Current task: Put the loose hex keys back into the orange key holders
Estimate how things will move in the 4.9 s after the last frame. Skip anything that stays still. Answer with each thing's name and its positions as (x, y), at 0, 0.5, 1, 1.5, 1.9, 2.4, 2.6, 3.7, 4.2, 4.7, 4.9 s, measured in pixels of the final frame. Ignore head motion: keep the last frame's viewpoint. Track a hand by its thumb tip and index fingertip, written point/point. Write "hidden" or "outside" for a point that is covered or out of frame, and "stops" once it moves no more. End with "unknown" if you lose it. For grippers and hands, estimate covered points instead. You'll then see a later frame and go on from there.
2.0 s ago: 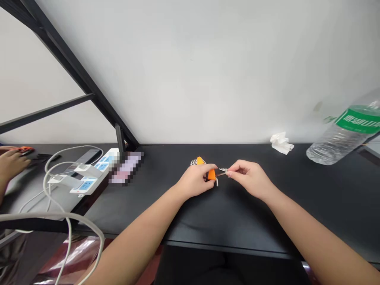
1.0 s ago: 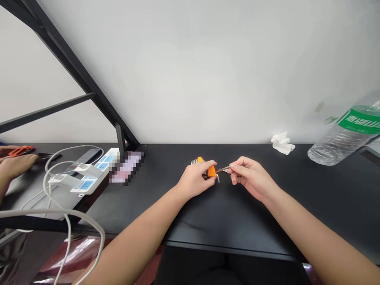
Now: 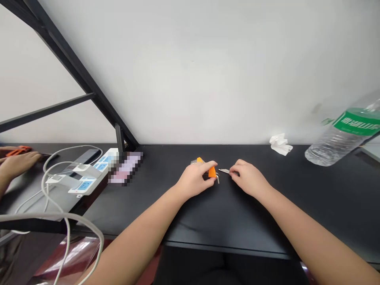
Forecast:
orange hex key holder: (212, 172) (212, 173) (211, 174) (216, 178) (216, 176) (214, 174) (215, 174) (214, 177) (215, 177) (217, 183) (217, 180)
left hand: (213, 178)/(217, 166) (213, 179)/(218, 167) (212, 179)/(217, 168) (216, 182)/(222, 171) (216, 178)/(222, 168) (215, 179)/(219, 167) (216, 179)/(219, 167) (215, 182)/(220, 170) (216, 183)/(219, 170) (219, 187)/(221, 182) (218, 185)/(222, 175)
right hand: (233, 172)/(230, 176) (236, 178)/(236, 182) (230, 177)/(231, 182) (228, 176)/(226, 179) (221, 170)/(226, 175) (224, 175)/(221, 179) (220, 182)/(219, 180) (232, 178)/(228, 181) (232, 175)/(225, 179) (226, 181)/(221, 187) (230, 175)/(227, 176)

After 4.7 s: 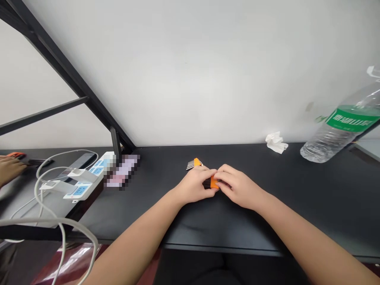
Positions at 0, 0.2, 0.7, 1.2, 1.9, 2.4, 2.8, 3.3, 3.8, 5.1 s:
thin silver hex key: hidden hidden (227, 171) (226, 170) (221, 175) (219, 175) (220, 179) (223, 176) (221, 180) hidden
left hand: (216, 188)/(218, 183) (215, 186)/(219, 176) (213, 185)/(216, 172) (213, 185)/(216, 172) (212, 184)/(216, 173) (213, 185)/(217, 174) (215, 188)/(219, 181) (219, 191)/(221, 180) (219, 191)/(221, 182) (214, 188)/(217, 174)
right hand: (222, 182)/(218, 188) (226, 175)/(223, 177) (236, 173)/(234, 178) (234, 171)/(231, 175) (231, 180)/(232, 182) (227, 176)/(227, 182) (222, 178)/(221, 181) (226, 174)/(227, 171) (222, 178)/(228, 180) (230, 175)/(231, 178)

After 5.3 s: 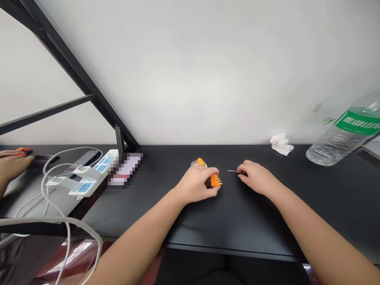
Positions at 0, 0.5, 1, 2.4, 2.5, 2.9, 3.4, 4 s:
thin silver hex key: (232, 171) (234, 173) (226, 178) (226, 178) (226, 177) hidden hidden hidden
left hand: (217, 187)/(219, 173) (216, 189)/(220, 177) (218, 192)/(224, 174) (224, 193)/(230, 172) (224, 194)/(226, 176) (226, 195)/(230, 181) (221, 192)/(225, 174) (219, 190)/(224, 175)
right hand: (242, 174)/(240, 176) (243, 174)/(242, 180) (235, 184)/(236, 185) (227, 178)/(228, 180) (225, 177)/(230, 177) (222, 178)/(230, 180) (243, 175)/(241, 176) (238, 179)/(236, 181)

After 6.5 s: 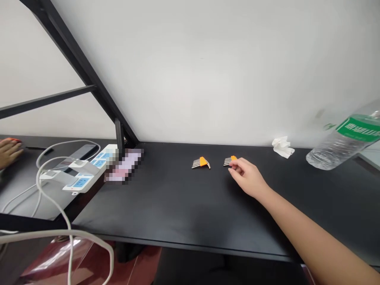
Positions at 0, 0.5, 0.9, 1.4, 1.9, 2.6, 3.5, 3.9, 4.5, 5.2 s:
orange hex key holder: (203, 162) (203, 162) (204, 164) (220, 171) (219, 174) (210, 172) stops
bunch of silver hex keys: (197, 163) (197, 163) (207, 167) (226, 172) (229, 176) (237, 174) (242, 177) (239, 174) (229, 190) (229, 190)
right hand: (232, 170)/(230, 168) (231, 172)/(226, 168) (226, 175)/(222, 171) (224, 176)/(226, 181) (228, 174)/(231, 184) (237, 162)/(243, 171) (248, 177)/(252, 180) (243, 173)/(235, 163) (240, 179)/(237, 182) (239, 178)/(234, 182)

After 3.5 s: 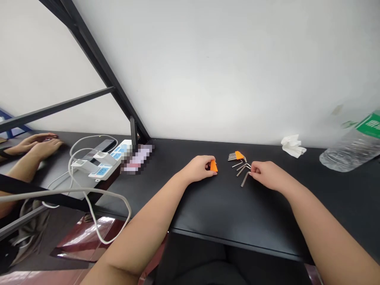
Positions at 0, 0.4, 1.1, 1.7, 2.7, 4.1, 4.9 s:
bunch of silver hex keys: (243, 172) (240, 169) (230, 181) stops
left hand: (215, 173)/(215, 166) (216, 174)/(216, 166) (216, 174)/(216, 165) (215, 173)/(217, 161) (217, 173)/(221, 162) (216, 173)/(217, 163) (213, 170)/(218, 159)
right hand: (252, 174)/(255, 176) (247, 169)/(239, 160) (243, 175)/(239, 178) (242, 174)/(237, 178) (237, 163)/(240, 171) (233, 184)/(235, 183) (234, 187)/(232, 191)

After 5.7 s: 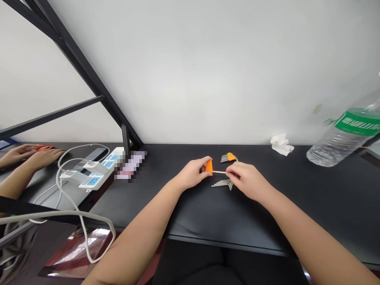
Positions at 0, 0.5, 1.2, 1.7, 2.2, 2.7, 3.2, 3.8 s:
orange hex key holder: (209, 167) (215, 172) (209, 167) (209, 167) (214, 172) (215, 173) (211, 169) (211, 169)
silver hex key: hidden hidden (219, 190) (220, 172) (222, 175) (220, 177) hidden hidden
left hand: (212, 174)/(214, 163) (216, 179)/(219, 168) (209, 174)/(214, 160) (211, 174)/(214, 162) (214, 178)/(218, 165) (218, 181)/(219, 167) (213, 176)/(214, 163) (213, 176)/(215, 162)
right hand: (230, 173)/(230, 179) (220, 176)/(220, 177) (231, 189)/(231, 193) (230, 175)/(231, 179) (223, 175)/(227, 179) (222, 177)/(222, 178) (230, 185)/(229, 188) (233, 188)/(233, 191)

